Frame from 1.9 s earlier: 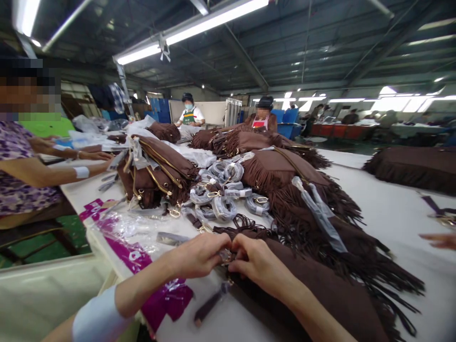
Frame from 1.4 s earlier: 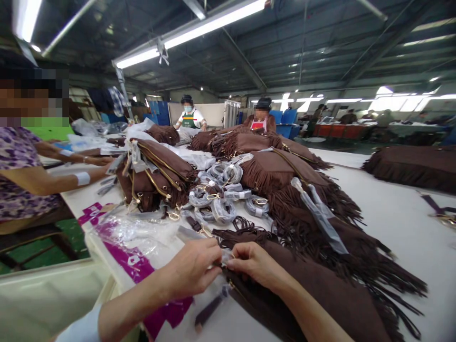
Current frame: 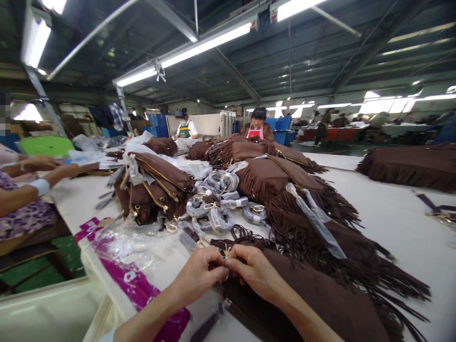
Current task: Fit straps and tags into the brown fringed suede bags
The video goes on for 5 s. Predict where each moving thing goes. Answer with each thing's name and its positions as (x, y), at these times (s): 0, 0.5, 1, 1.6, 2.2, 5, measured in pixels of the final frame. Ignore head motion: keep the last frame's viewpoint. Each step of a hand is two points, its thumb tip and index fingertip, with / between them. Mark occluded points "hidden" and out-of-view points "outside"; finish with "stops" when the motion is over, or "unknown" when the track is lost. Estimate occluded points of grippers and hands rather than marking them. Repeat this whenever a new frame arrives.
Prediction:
brown fringed suede bag: (306, 293) (308, 295) (309, 294) (308, 287) (306, 282) (163, 174)
small brown paper hang tag: (222, 273) (225, 273) (222, 269) (230, 241) (227, 245) (150, 208)
left hand: (223, 276)/(223, 278) (222, 270)/(219, 273) (223, 259)/(218, 265) (211, 260)/(215, 258) (216, 262)/(213, 256) (211, 211)/(214, 206)
right hand: (226, 261)/(232, 273) (225, 259)/(231, 272) (225, 270)/(222, 270) (237, 258)/(234, 266) (229, 273)/(227, 282) (318, 232)/(319, 239)

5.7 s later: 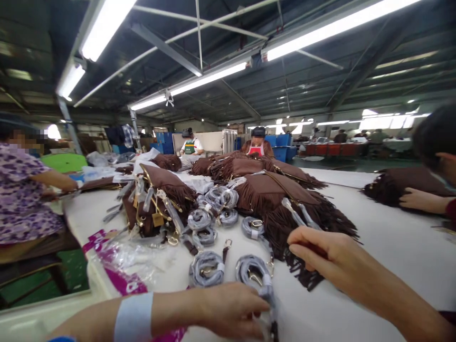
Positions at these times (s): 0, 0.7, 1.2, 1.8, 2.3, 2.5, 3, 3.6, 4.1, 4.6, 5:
coiled strap in plastic wrap: (207, 269) (207, 269) (207, 269) (207, 269) (207, 269) (207, 269) (207, 269) (207, 269) (210, 272) (209, 278) (205, 274)
clear and magenta plastic bag: (125, 266) (125, 266) (131, 273) (131, 269) (141, 269) (143, 270) (136, 271) (134, 255) stops
left hand: (261, 341)/(266, 328) (152, 310)/(173, 291) (153, 266)/(162, 262) (161, 259)/(162, 264) (180, 279)/(182, 289) (182, 284)/(186, 291) (200, 298)/(203, 306) (194, 275)/(209, 246) (210, 271)/(213, 276) (235, 259)/(230, 246) (227, 249)/(231, 248)
right hand: (293, 246)/(296, 258) (243, 278)/(255, 292) (243, 283)/(248, 294) (235, 284)/(234, 292) (210, 279)/(206, 279) (208, 285)/(204, 292) (207, 299)/(206, 312) (243, 249)/(249, 263) (263, 242)/(254, 238) (259, 241)/(261, 255) (256, 240)/(257, 251)

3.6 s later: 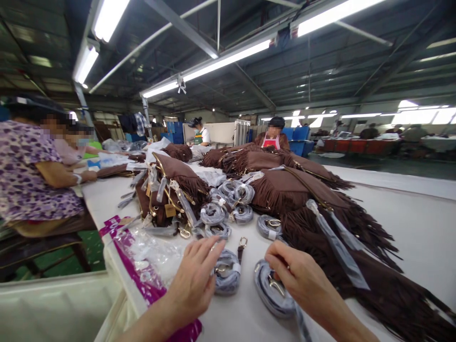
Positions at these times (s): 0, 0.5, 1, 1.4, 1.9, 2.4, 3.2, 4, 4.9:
brown fringed suede bag: (360, 266) (360, 266) (360, 266) (360, 266) (360, 266) (360, 266) (341, 255) (325, 235) (299, 253)
coiled strap in plastic wrap: (225, 271) (225, 271) (224, 277) (219, 271) (229, 283) (244, 275) (288, 279) stops
left hand: (210, 274)/(226, 245) (225, 270)/(229, 276) (252, 260)/(246, 244) (242, 247)/(246, 247) (253, 253)/(258, 239) (260, 243)/(265, 252) (315, 211)/(326, 214) (299, 171)/(288, 178) (251, 200)/(250, 203)
right hand: (267, 254)/(273, 270) (292, 248)/(278, 241) (287, 247)/(288, 263) (281, 244)/(281, 256) (272, 249)/(270, 262) (274, 243)/(269, 248) (446, 227)/(414, 234) (362, 233)/(369, 250) (379, 233)/(372, 246)

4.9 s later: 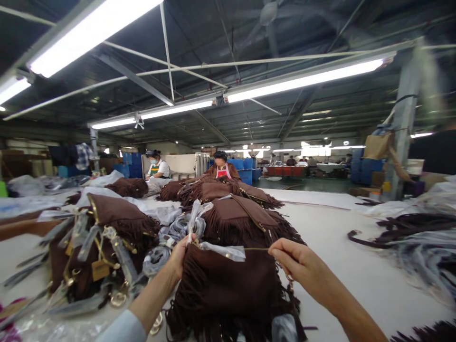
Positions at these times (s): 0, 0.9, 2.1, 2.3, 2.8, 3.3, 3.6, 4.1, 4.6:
brown fringed suede bag: (229, 287) (229, 280) (214, 285) (212, 293) (216, 314) (217, 310) (219, 311) (232, 317) (231, 313)
left hand: (197, 237)/(195, 242) (205, 213)/(206, 219) (181, 230)/(178, 234) (180, 238)/(179, 240) (185, 325)/(190, 318) (192, 324)/(205, 338) (237, 339)/(255, 335) (253, 333)/(271, 313) outside
right hand: (273, 251)/(274, 264) (239, 259)/(227, 251) (244, 301)/(234, 305) (239, 305)/(238, 318) (235, 298)/(239, 312) (238, 280)/(240, 292) (241, 286)/(246, 303) (254, 292)/(263, 311) (250, 284)/(258, 300)

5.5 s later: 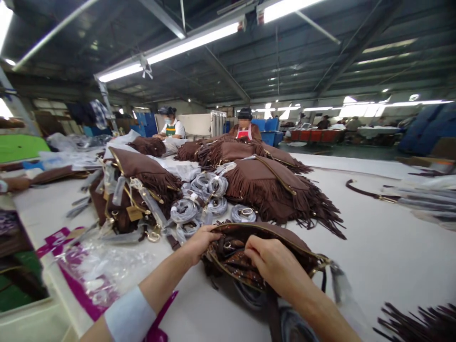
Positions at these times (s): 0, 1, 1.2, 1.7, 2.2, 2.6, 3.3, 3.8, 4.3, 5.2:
brown fringed suede bag: (260, 256) (252, 260) (254, 259) (259, 264) (262, 267) (264, 266) (262, 267) (259, 266) stops
right hand: (250, 250)/(249, 260) (235, 251)/(238, 263) (234, 251)/(239, 263) (229, 248)/(228, 251) (226, 250)/(228, 258) (226, 246)/(231, 253) (255, 257)/(245, 259) (260, 223)/(257, 230) (241, 235)/(240, 236) (235, 239)/(238, 245)

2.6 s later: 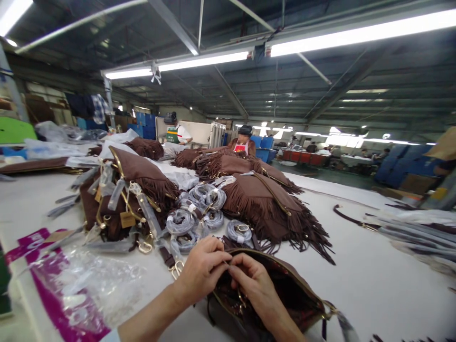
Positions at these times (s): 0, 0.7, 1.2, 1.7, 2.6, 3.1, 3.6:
left hand: (224, 258)/(231, 261) (234, 274)/(237, 289) (248, 285)/(241, 294) (248, 289)/(240, 297) (238, 274)/(235, 287) (232, 282)/(232, 293) (231, 284)/(231, 294)
right hand: (227, 265)/(230, 272) (258, 280)/(247, 281) (265, 244)/(260, 250) (246, 255)/(242, 256) (240, 260)/(241, 265) (234, 266)/(235, 276) (233, 270)/(234, 279)

